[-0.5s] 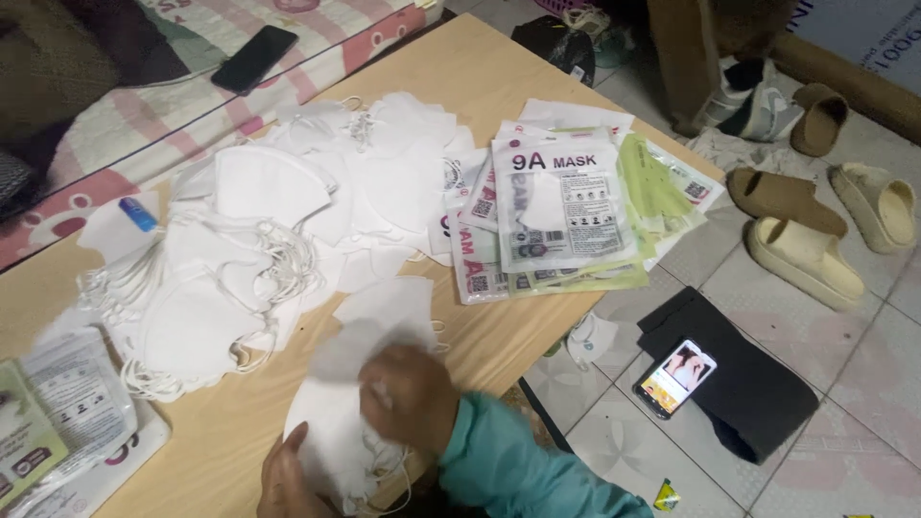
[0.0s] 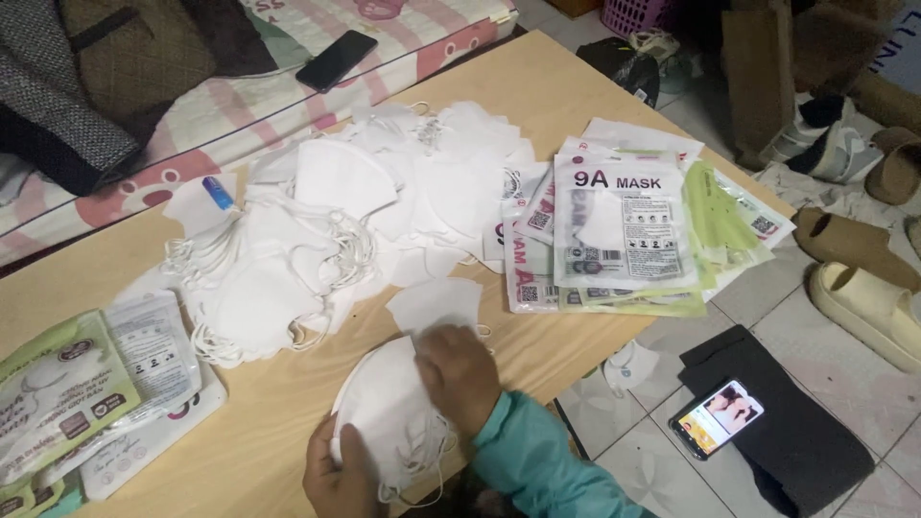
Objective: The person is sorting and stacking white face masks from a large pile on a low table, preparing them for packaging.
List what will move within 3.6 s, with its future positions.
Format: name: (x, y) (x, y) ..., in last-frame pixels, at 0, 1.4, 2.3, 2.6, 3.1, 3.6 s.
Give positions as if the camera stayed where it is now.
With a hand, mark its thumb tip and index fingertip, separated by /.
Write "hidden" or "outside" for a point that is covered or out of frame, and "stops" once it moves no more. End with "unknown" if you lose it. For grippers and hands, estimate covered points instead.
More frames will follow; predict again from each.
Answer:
stack of white face masks: (389, 414) (388, 421) (383, 421) (381, 419) (366, 418) (256, 457)
white face mask: hidden (411, 322) (378, 397) (376, 395) hidden hidden
white face mask: hidden (442, 306) (430, 313) (426, 313) (366, 392) (377, 389)
left hand: (350, 435)/(344, 418) (351, 438)/(352, 424) (344, 436)/(334, 416) (349, 435)/(318, 412) (342, 438)/(336, 418) (221, 503)/(212, 479)
right hand: (421, 360)/(417, 348) (438, 350)/(435, 332) (434, 354)/(428, 337) (434, 350)/(432, 333) (371, 467)/(366, 451) (373, 478)/(367, 458)

